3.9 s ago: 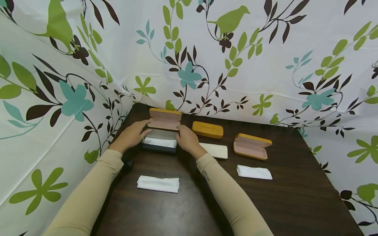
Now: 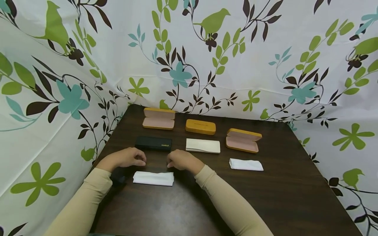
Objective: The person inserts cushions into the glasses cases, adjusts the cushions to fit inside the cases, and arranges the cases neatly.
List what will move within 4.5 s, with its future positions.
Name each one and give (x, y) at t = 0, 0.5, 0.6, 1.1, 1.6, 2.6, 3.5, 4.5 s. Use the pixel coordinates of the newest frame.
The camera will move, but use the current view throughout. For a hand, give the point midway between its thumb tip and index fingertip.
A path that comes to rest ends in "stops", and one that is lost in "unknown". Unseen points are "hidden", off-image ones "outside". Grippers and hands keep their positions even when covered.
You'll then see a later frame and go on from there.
folded white cloth cushion: (154, 178) (154, 178) (153, 178) (153, 178) (151, 174) (153, 168) (154, 165) (156, 158)
left hand: (142, 166) (139, 173) (138, 176) (135, 177) (135, 175) (138, 171) (140, 166) (143, 158)
right hand: (165, 169) (166, 175) (167, 178) (166, 179) (164, 175) (163, 169) (165, 166) (166, 159)

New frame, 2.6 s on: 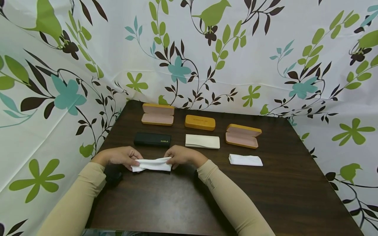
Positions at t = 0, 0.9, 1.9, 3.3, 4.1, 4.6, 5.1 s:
folded white cloth cushion: (152, 165) (153, 161) (155, 155) (156, 145) (156, 141) (155, 137) (154, 133)
left hand: (137, 167) (139, 163) (142, 155) (143, 145) (142, 140) (141, 135) (140, 132)
right hand: (163, 166) (164, 162) (165, 155) (166, 145) (165, 141) (164, 137) (163, 133)

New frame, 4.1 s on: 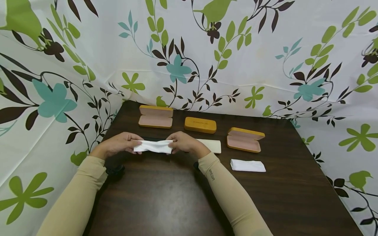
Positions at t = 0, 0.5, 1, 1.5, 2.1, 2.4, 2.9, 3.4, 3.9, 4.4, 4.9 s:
folded white cloth cushion: (154, 146) (153, 142) (152, 138) (151, 136) (151, 134) (151, 133) (151, 131) (151, 130) (152, 128) (152, 127) (152, 125)
left hand: (139, 145) (138, 140) (137, 136) (136, 133) (135, 130) (136, 129) (135, 127) (137, 125) (136, 124) (137, 123) (137, 121)
right hand: (163, 146) (162, 142) (162, 138) (162, 136) (161, 133) (161, 133) (162, 132) (161, 131) (162, 129) (162, 129) (163, 124)

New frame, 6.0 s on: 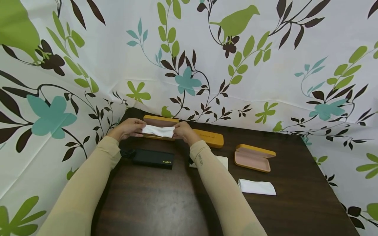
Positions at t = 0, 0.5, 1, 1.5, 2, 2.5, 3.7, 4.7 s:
left hand: (142, 125) (139, 123) (140, 124) (140, 125) (139, 113) (145, 118) (141, 122) (142, 135)
right hand: (170, 130) (174, 130) (171, 130) (166, 134) (175, 123) (168, 125) (169, 131) (165, 140)

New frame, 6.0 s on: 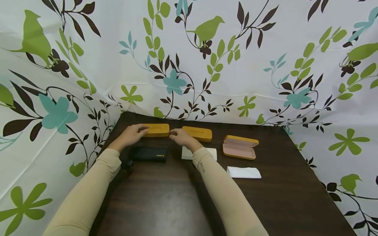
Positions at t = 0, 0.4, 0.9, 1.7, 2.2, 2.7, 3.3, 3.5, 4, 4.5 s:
left hand: (145, 128) (154, 129) (165, 131) (184, 145) (197, 156) (207, 165) (212, 167) (214, 166) (216, 166) (222, 169)
right hand: (167, 135) (176, 135) (185, 136) (199, 140) (206, 145) (214, 148) (227, 155) (232, 157) (242, 163) (248, 169)

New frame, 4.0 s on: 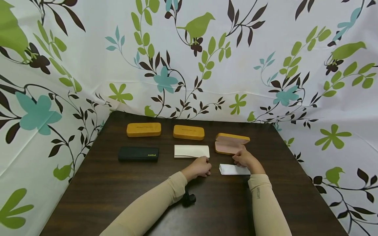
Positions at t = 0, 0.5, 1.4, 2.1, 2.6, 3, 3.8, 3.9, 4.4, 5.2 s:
folded white cloth cushion: (234, 170) (234, 170) (229, 166) (229, 169) (228, 167) (227, 165) (231, 162) (230, 161) (228, 161) (226, 162)
left hand: (209, 165) (215, 167) (221, 171) (220, 173) (221, 170) (220, 168) (222, 167) stops
right hand: (234, 161) (240, 166) (241, 168) (244, 171) (244, 172) (243, 170) (242, 169) (242, 168) (239, 167) (239, 166)

